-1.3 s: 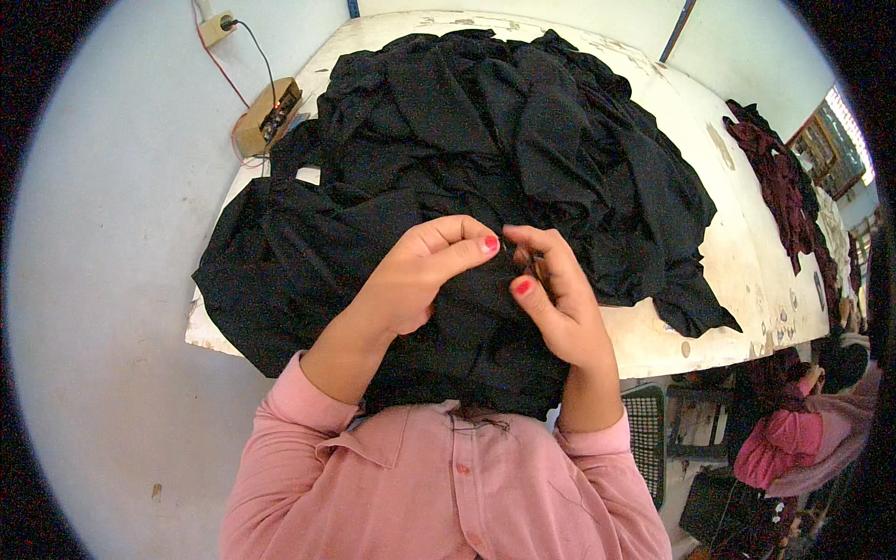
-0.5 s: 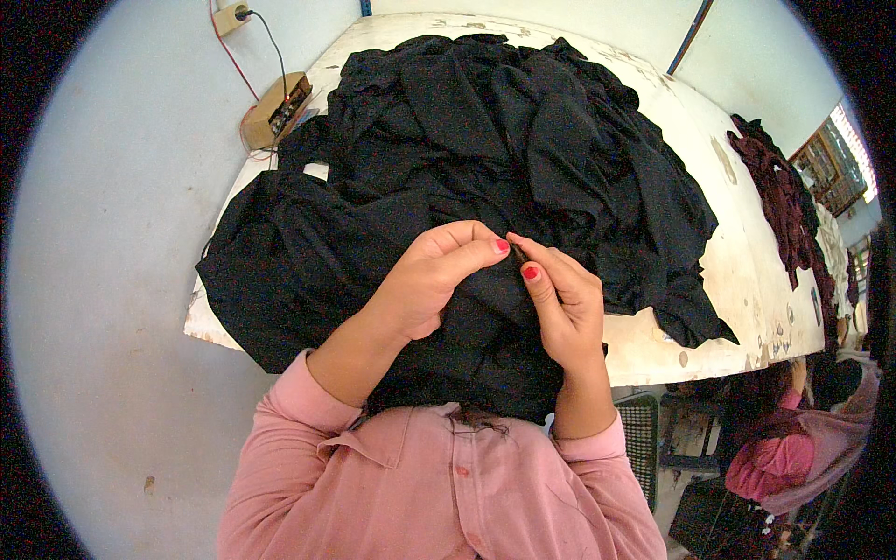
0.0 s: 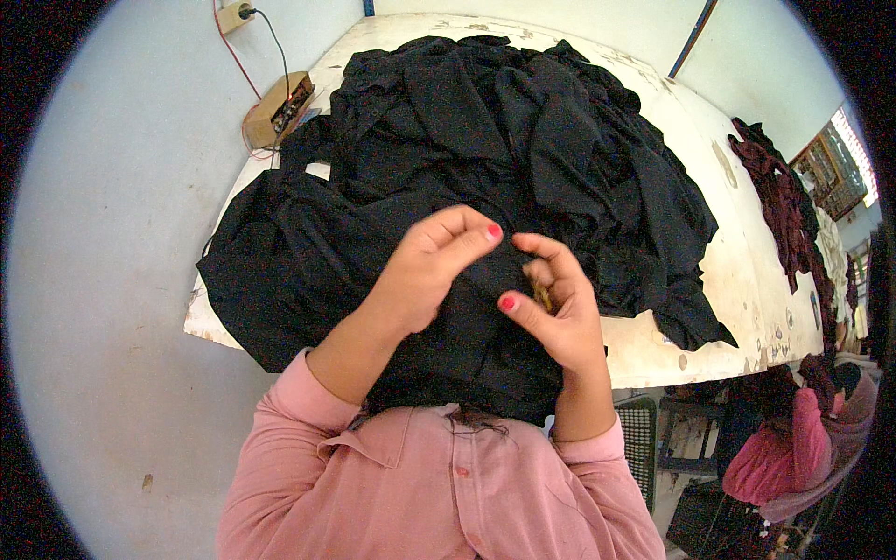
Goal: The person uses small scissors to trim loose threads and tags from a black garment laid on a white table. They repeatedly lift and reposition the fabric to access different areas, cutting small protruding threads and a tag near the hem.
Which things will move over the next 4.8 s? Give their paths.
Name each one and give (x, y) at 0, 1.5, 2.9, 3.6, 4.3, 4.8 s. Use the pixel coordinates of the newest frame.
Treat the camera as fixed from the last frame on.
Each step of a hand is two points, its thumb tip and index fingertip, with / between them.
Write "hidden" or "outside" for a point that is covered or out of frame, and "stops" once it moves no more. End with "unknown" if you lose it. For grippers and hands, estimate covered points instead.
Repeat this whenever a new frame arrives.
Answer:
black garment with white flower print: (406, 301) (427, 295) (439, 296) (446, 300) (450, 305) (456, 301)
small yellow-handled thread scissors: (540, 290) (689, 289) (539, 300) (490, 280) (565, 287) (638, 307)
left hand: (488, 227)/(492, 237) (253, 209)/(240, 193) (470, 242)/(469, 244) (491, 219)/(489, 223) (487, 290)/(476, 276) (438, 234)/(433, 241)
right hand: (506, 293)/(517, 244) (646, 277)/(660, 258) (501, 302)/(517, 273) (496, 288)/(492, 260) (533, 286)/(540, 274) (593, 320)/(595, 302)

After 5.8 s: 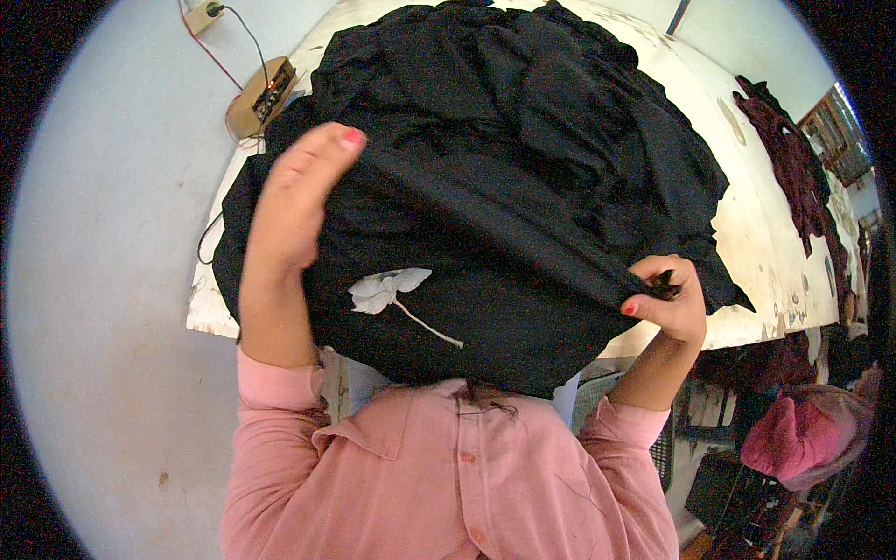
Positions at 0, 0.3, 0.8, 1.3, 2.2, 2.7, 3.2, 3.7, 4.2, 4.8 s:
black garment with white flower print: (448, 266) (465, 255) (484, 223) (432, 266) (443, 274) (478, 277) (491, 282) (470, 283) stops
small yellow-handled thread scissors: (664, 287) (699, 221) (775, 198) (696, 244) (730, 248) (720, 269) (612, 302) (680, 326) (724, 357) (728, 328)
left hand: (351, 141)/(365, 143) (230, 152)/(244, 143) (98, 225)/(110, 205) (135, 195)/(148, 194) (169, 213)/(155, 205) (593, 285)/(609, 228) (564, 277)/(580, 222) (542, 263)/(560, 240) (546, 288)/(559, 256) (463, 206)/(454, 204)
right hand: (617, 303)/(622, 286) (682, 233)/(681, 201) (739, 185)/(747, 168) (672, 262)/(649, 243) (691, 236)/(692, 241) (682, 249)/(681, 250) (586, 276)/(602, 261) (714, 313)/(691, 308) (767, 332)/(765, 338) (719, 321)/(726, 318)

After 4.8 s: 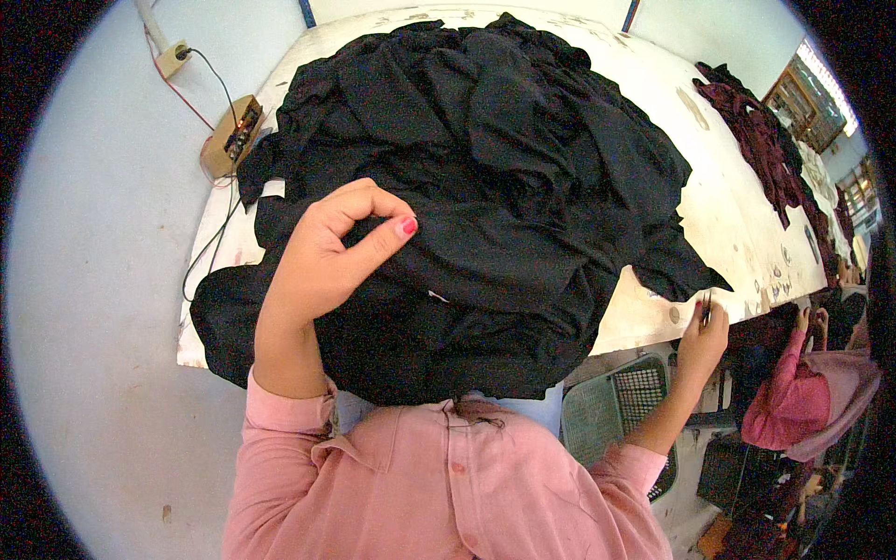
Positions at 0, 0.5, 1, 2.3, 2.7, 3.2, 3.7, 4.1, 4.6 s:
black garment with white flower print: (420, 297) (419, 294) (410, 301) (401, 310) (401, 311) (400, 311) (397, 288) (398, 288) (400, 313)
small yellow-handled thread scissors: (706, 311) (606, 250) (550, 282) (533, 259) (506, 268) (503, 265) (577, 273) (565, 267) (569, 263)
left hand: (410, 226)/(404, 225) (408, 240)/(404, 237) (446, 254)/(454, 243) (451, 252)/(462, 250) (453, 247)/(476, 249) (459, 250)/(479, 253) (288, 163)/(297, 162) (223, 176)/(230, 175) (457, 250)/(461, 202)
right hand: (696, 305)/(702, 301) (562, 238)/(566, 237) (512, 258)/(511, 228) (516, 272)/(529, 200) (506, 282)/(506, 232) (512, 275)/(504, 235) (529, 300)/(535, 216) (532, 285)/(529, 255) (535, 281)/(534, 256)

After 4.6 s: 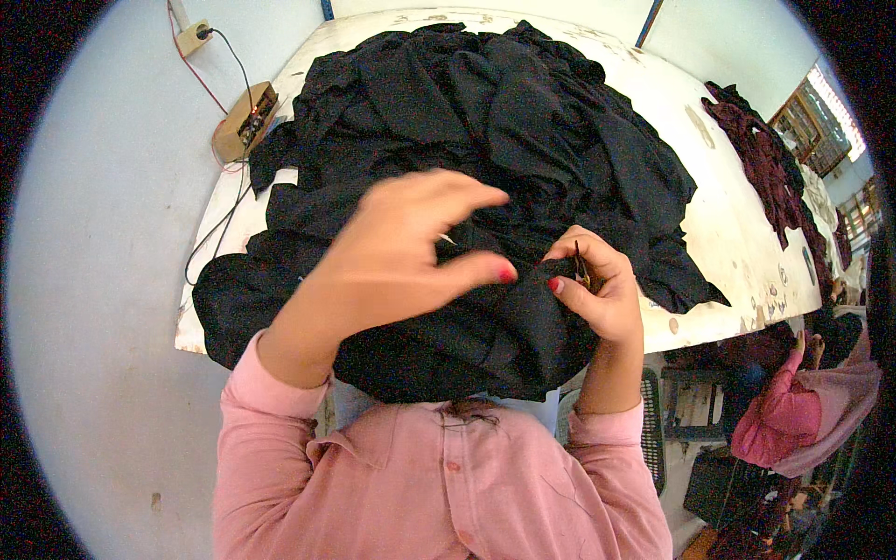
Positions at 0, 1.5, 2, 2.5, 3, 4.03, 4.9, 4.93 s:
black garment with white flower print: (413, 308) (413, 307) (410, 308) (403, 303) (402, 305) (436, 296) (442, 269) (439, 270)
small yellow-handled thread scissors: (581, 269) (535, 272) (569, 261) (538, 287) (529, 292) hidden (680, 273) (667, 272)
left hand: (478, 248)/(485, 202) (508, 254)/(514, 218) (492, 255)/(499, 219) (466, 278)/(479, 274) (473, 293)/(481, 302) (474, 316)/(485, 272) (264, 205)/(258, 179) (274, 196)/(270, 177)
right hand: (547, 284)/(548, 260) (534, 287)/(537, 245) (559, 275)/(564, 229) (531, 300)/(537, 260) (522, 305)/(527, 277) (601, 243)/(600, 226) (648, 285)/(655, 251) (644, 278)/(648, 247)

